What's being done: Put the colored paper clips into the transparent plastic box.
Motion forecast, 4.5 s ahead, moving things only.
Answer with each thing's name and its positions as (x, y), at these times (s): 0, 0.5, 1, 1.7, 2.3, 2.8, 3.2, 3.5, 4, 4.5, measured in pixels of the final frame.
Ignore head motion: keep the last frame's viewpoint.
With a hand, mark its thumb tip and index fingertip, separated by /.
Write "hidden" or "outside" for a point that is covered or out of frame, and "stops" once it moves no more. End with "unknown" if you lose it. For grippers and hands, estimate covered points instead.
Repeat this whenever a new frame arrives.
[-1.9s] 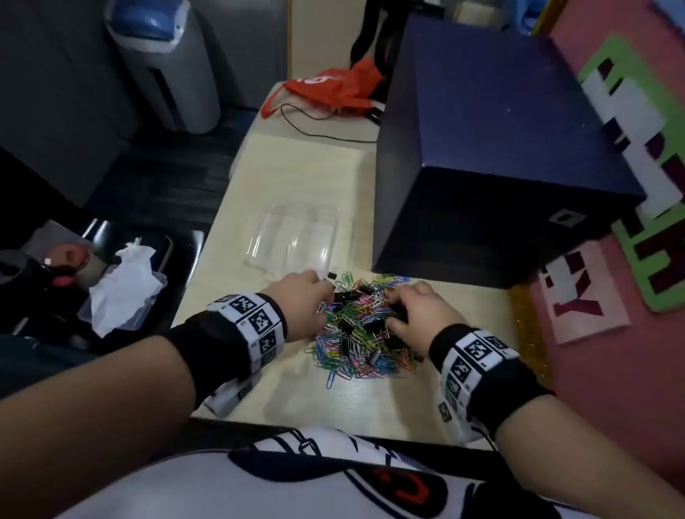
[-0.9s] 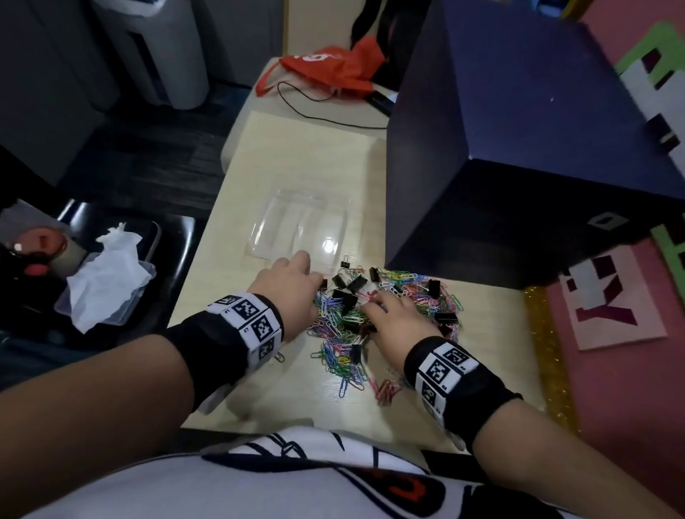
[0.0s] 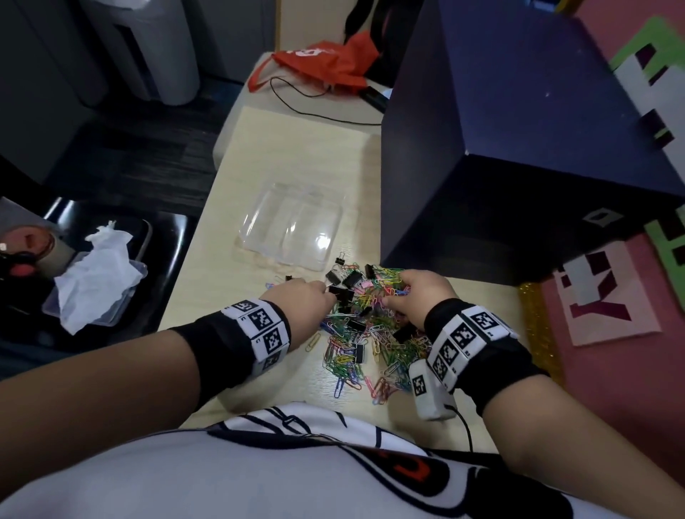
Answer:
transparent plastic box: (291, 225) (291, 225) (291, 225) (299, 230) (310, 223) stops
pile of colored paper clips: (362, 332) (336, 326) (336, 326) (336, 326) (363, 330) (371, 333) (365, 329) (366, 327) (339, 317) (339, 317)
left hand: (310, 311)/(318, 306) (337, 275)/(337, 264) (290, 221)/(297, 211) (289, 250)/(267, 252) (328, 351)/(324, 310) (326, 311)/(331, 301) (336, 332)/(343, 312) (334, 309)/(342, 310) (304, 227)/(314, 220) (319, 289)/(333, 289)
right hand: (382, 296)/(398, 281) (383, 301)/(396, 299) (370, 293)/(381, 291) (335, 234)/(334, 218) (374, 331)/(395, 279) (419, 306)/(400, 285) (395, 324)/(385, 300) (397, 315)/(386, 302) (352, 262)/(359, 255) (377, 287)/(382, 289)

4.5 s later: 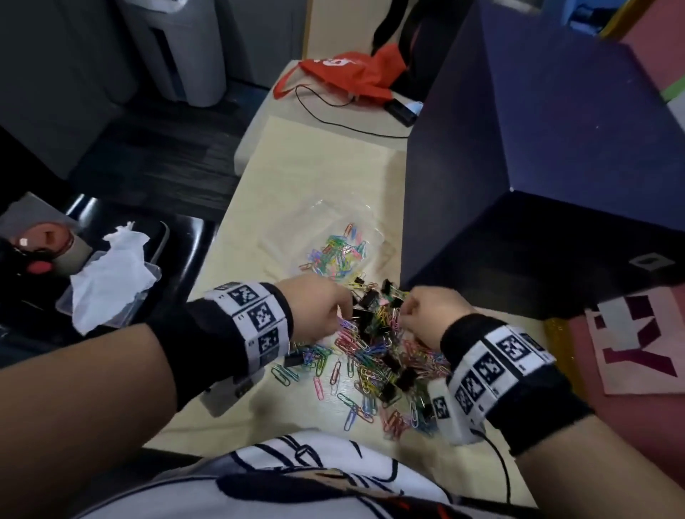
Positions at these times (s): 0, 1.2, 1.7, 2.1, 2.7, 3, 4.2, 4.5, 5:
pile of colored paper clips: (366, 358) (413, 377) (405, 370) (353, 350) (353, 350) (353, 350) (353, 350) (353, 350) (427, 373)
black binder clip: hidden hidden hidden hidden hidden hidden (458, 375) (458, 372) (487, 359)
left hand: (337, 314)/(350, 314) (395, 344)/(411, 328) (387, 332)/(393, 330) (404, 316)/(405, 310) (331, 246)/(333, 234) (316, 251)/(323, 252) (356, 292)/(342, 278) (372, 340)/(376, 326) (382, 349)/(392, 344)
right hand: (397, 315)/(402, 317) (444, 368)/(442, 329) (430, 378)/(427, 337) (433, 363)/(418, 343) (384, 289)/(380, 290) (355, 247)/(360, 229) (457, 352)/(465, 358) (467, 386)/(466, 360) (482, 362)/(498, 352)

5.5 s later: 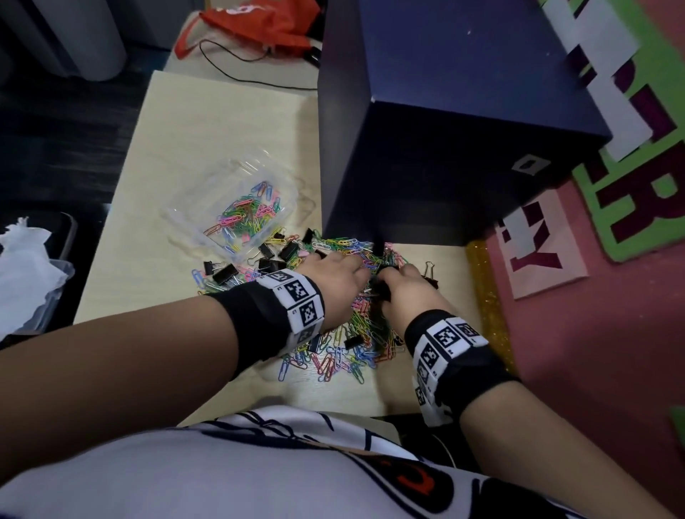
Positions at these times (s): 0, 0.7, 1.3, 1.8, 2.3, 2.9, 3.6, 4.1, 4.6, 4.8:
pile of colored paper clips: (351, 321) (347, 311) (225, 293) (225, 293) (225, 293) (225, 293) (225, 293) (330, 319) (340, 319) (343, 319)
small bunch of colored paper clips: hidden hidden (356, 283) (330, 269) (319, 259) (315, 242) hidden hidden hidden hidden
shiny black binder clip: (381, 287) (436, 253) stops
black binder clip: hidden hidden hidden hidden hidden hidden hidden (384, 270) (388, 279) (410, 270)
left hand: (351, 307)/(368, 267) (335, 305)/(343, 284) (326, 285)/(326, 264) (256, 233)/(254, 207) (313, 275)/(316, 256) (238, 242)/(245, 240) (276, 256)/(287, 251) (358, 298)/(368, 287) (343, 311)/(359, 302) (336, 309)/(356, 298)
right hand: (388, 298)/(379, 274) (362, 320)/(401, 289) (356, 291)/(360, 278) (320, 272)/(332, 257) (306, 276)/(315, 259) (311, 255)/(304, 244) (339, 263)/(339, 272) (415, 306)/(410, 285) (384, 286)/(378, 272) (407, 267)/(402, 260)

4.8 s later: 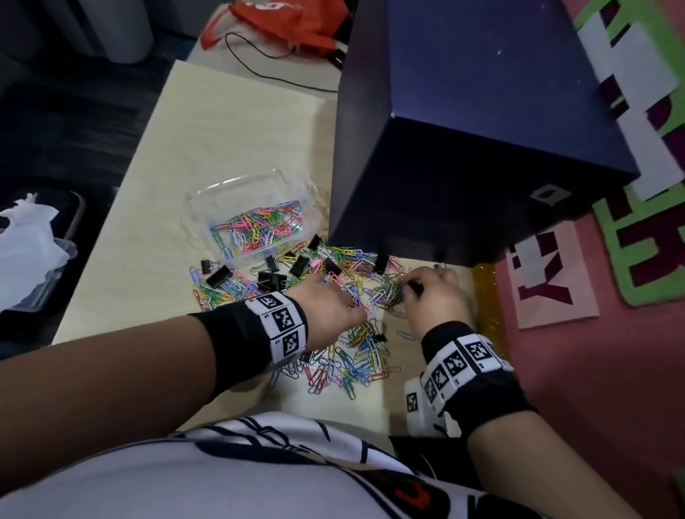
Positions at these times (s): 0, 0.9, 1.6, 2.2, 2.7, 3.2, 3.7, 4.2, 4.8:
pile of colored paper clips: (340, 334) (334, 332) (331, 338) (314, 334) (314, 334) (314, 334) (339, 335) (341, 345) (341, 345)
black binder clip: (414, 288) (448, 294) stops
black binder clip: hidden (361, 286) (418, 277) stops
left hand: (335, 320)/(356, 311) (339, 281)/(353, 259) (339, 302)/(360, 283) (341, 264)/(345, 247) (254, 215)/(258, 197) (292, 249)/(309, 248) (316, 347)/(325, 344) (363, 296)/(367, 289) (350, 325)/(363, 308)
right hand: (411, 285)/(407, 276) (360, 290)/(368, 271) (356, 324)/(384, 295) (375, 292)/(372, 277) (280, 230)/(288, 226) (352, 286)/(358, 287) (385, 344)/(391, 332) (421, 306)/(427, 299) (424, 324)/(426, 297)

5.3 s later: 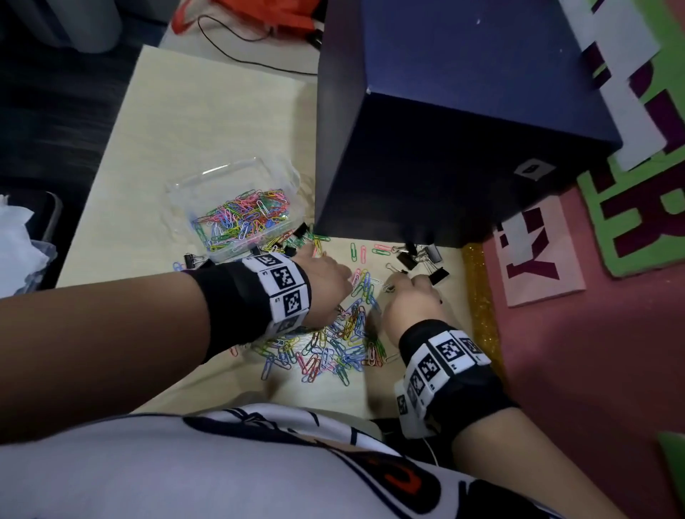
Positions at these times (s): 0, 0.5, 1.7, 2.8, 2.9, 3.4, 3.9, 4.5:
pile of colored paper clips: (326, 332) (322, 335) (323, 337) (272, 319) (272, 319) (272, 319) (272, 319) (279, 319)
small bunch of colored paper clips: hidden hidden hidden (347, 294) (342, 285) (245, 198) hidden hidden
left hand: (336, 311)/(344, 287) (329, 318)/(340, 306) (299, 350)/(315, 327) (316, 262)/(315, 248) (286, 233)/(283, 220) (220, 217)/(215, 206) (276, 290)/(285, 273) (275, 314)/(276, 288)
right hand: (391, 303)/(398, 276) (373, 281)/(358, 271) (363, 343)/(377, 319) (349, 299)/(354, 280) (341, 289)/(348, 272) (238, 206)/(251, 181) (341, 291)/(350, 271) (298, 311)/(302, 270)

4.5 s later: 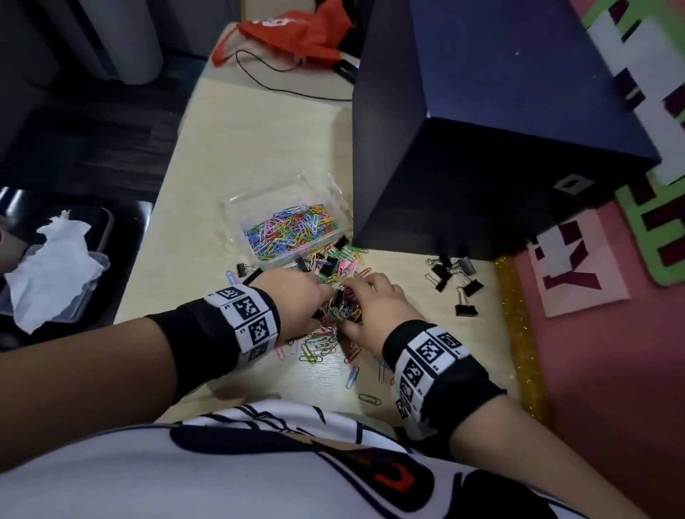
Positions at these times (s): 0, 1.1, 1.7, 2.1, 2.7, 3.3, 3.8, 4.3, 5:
pile of colored paper clips: (334, 321) (354, 325) stops
left hand: (322, 319)/(322, 295) (357, 314)/(350, 305) (388, 274)/(399, 252) (349, 305)/(368, 299) (310, 309)/(309, 289) (324, 317)/(323, 296) (319, 313)/(317, 300) (321, 317)/(318, 303) (378, 277)/(389, 251)
right hand: (343, 317)/(345, 279) (384, 304)/(394, 287) (440, 279)/(445, 269) (404, 303)/(395, 287) (337, 275)/(342, 259) (411, 257)/(417, 253) (359, 282)/(364, 274) (371, 282)/(364, 280) (442, 291)/(446, 274)

